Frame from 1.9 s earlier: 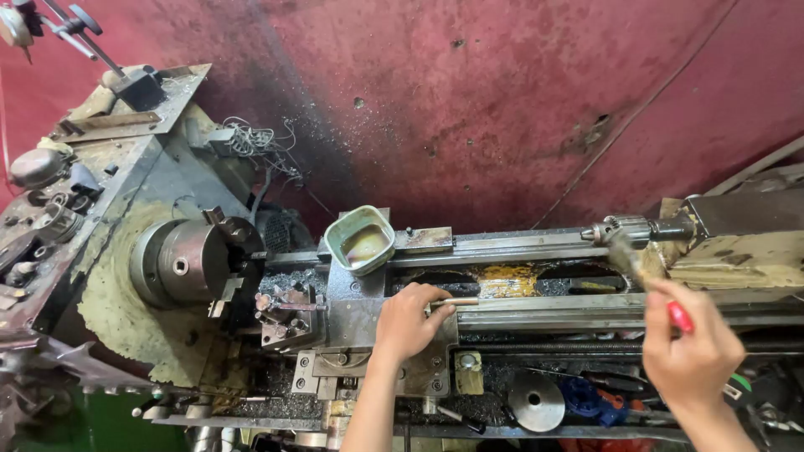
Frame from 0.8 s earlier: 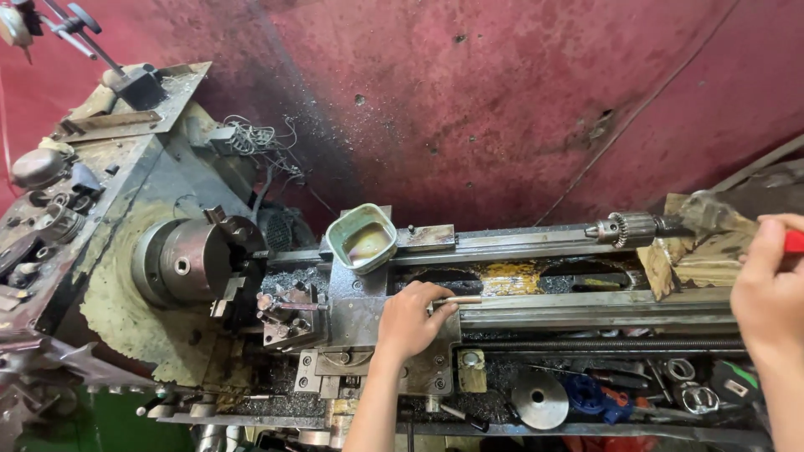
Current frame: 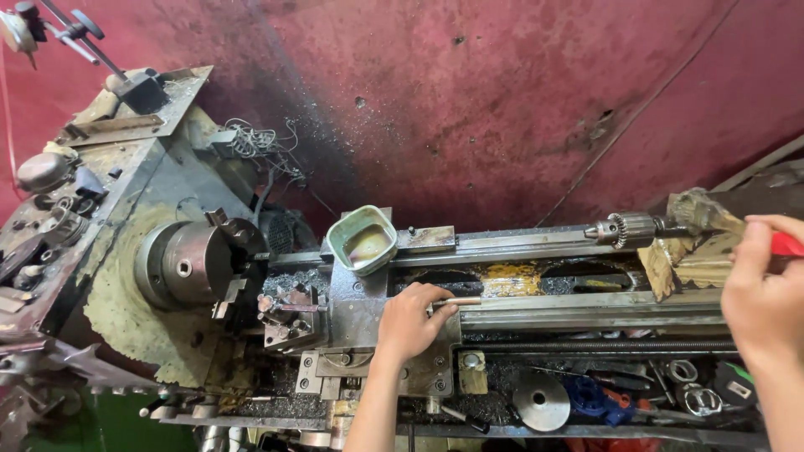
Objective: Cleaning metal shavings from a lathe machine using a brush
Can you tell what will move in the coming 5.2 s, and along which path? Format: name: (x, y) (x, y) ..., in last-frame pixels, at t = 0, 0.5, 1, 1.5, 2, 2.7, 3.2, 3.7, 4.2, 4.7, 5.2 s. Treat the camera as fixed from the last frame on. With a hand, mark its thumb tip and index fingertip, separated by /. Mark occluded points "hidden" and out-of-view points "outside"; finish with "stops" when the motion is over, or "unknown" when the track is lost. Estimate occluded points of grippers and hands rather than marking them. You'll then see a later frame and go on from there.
paintbrush with red-tipped handle: (736, 227) (721, 233) (697, 256) (695, 234) (707, 265) (709, 273) (696, 276) (686, 255) (705, 280) stops
right hand: (763, 227)/(754, 222) (747, 228)/(745, 226) (708, 257)/(706, 254) (698, 246)/(699, 234) (716, 266)/(713, 262) (714, 286)/(711, 278) (718, 291)/(710, 281) (686, 280)/(689, 260) (727, 293)/(719, 281) (707, 287)/(706, 274) (720, 277)/(711, 271)

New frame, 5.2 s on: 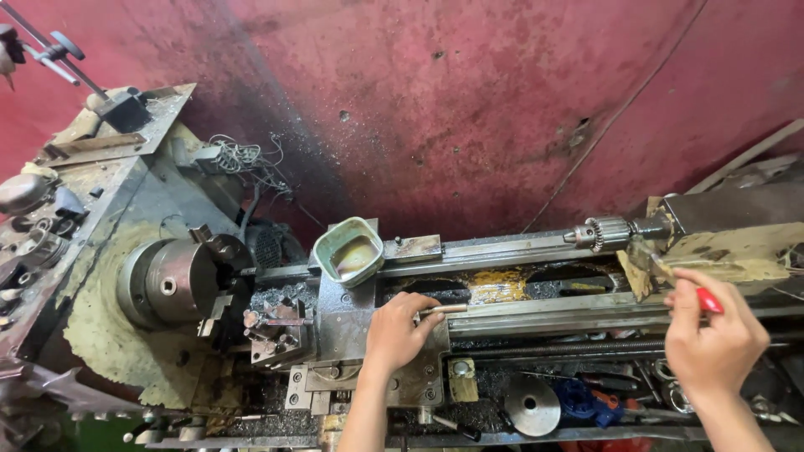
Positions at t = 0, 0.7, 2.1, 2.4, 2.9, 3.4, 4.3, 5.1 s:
paintbrush with red-tipped handle: (672, 275) (659, 290) (697, 230) (678, 252) (688, 251) (673, 269) (686, 269) (685, 270)
right hand: (688, 276)/(680, 271) (678, 290)/(672, 286) (716, 233)/(707, 229) (687, 257)/(686, 254) (700, 254)/(695, 247) (684, 275)/(679, 272) (702, 276)/(697, 271) (703, 279)/(697, 273)

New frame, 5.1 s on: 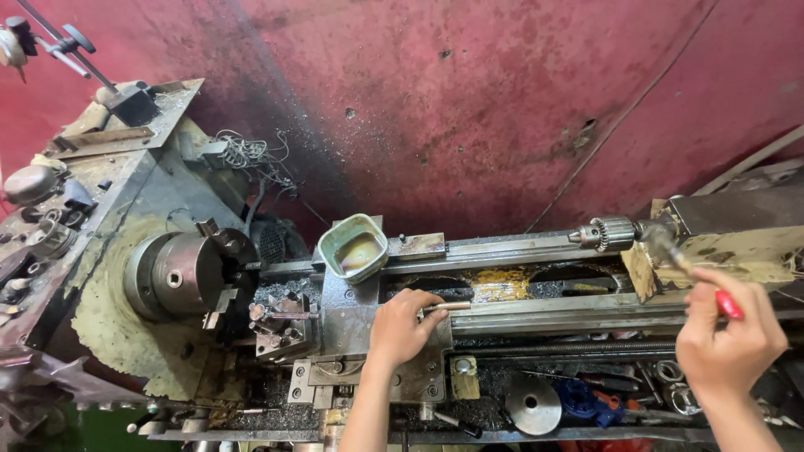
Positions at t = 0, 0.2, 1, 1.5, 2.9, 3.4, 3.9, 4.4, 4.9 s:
paintbrush with red-tipped handle: (690, 270) (689, 249) (679, 254) (669, 270) (657, 265) (663, 281) (660, 276) (671, 272) (642, 283)
right hand: (708, 280)/(702, 273) (695, 262)/(696, 254) (691, 269)/(687, 256) (684, 277)/(677, 271) (667, 281)/(663, 269) (676, 286)/(674, 282) (678, 287)/(671, 279) (691, 275)/(680, 273) (652, 295)/(649, 288)

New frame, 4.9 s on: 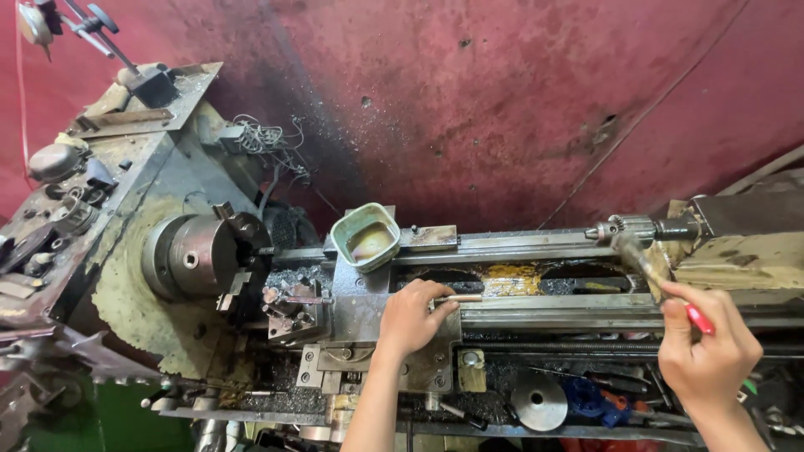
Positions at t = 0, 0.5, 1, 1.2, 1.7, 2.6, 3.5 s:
paintbrush with red-tipped handle: (661, 282) (625, 303) (655, 313) (598, 314) (507, 311) hidden (658, 271)
right hand: (671, 295)/(668, 287) (638, 317)/(634, 307) (656, 322)/(660, 312) (596, 320)/(599, 314) (518, 315)/(512, 310) outside/(796, 325) (652, 285)/(657, 272)

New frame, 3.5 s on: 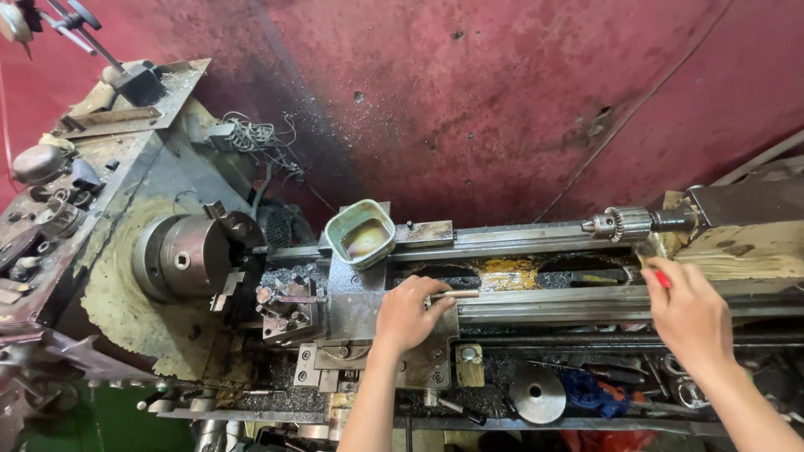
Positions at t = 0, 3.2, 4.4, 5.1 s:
paintbrush with red-tipped handle: (652, 262) hidden (364, 232) (577, 176)
left hand: (452, 299)/(448, 292) (451, 297)/(446, 290) (430, 308)/(425, 307) (450, 297)/(446, 291)

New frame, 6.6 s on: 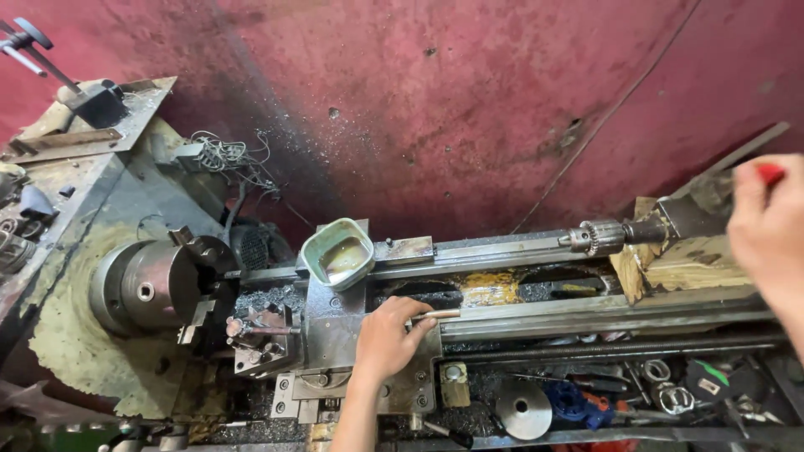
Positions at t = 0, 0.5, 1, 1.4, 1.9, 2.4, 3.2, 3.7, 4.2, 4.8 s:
paintbrush with red-tipped handle: (734, 182) (742, 176) (741, 191) (693, 200) (675, 249) (716, 245) (746, 196) (756, 184) (731, 184) (757, 208)
right hand: (744, 165)/(750, 169) (758, 165)/(760, 168) (756, 179)/(758, 180) (709, 183)/(714, 186) (690, 240)/(693, 240) (744, 245)/(739, 239) (755, 189)/(755, 190) (770, 178)/(765, 182) (744, 174)/(744, 174) (765, 206)/(759, 205)

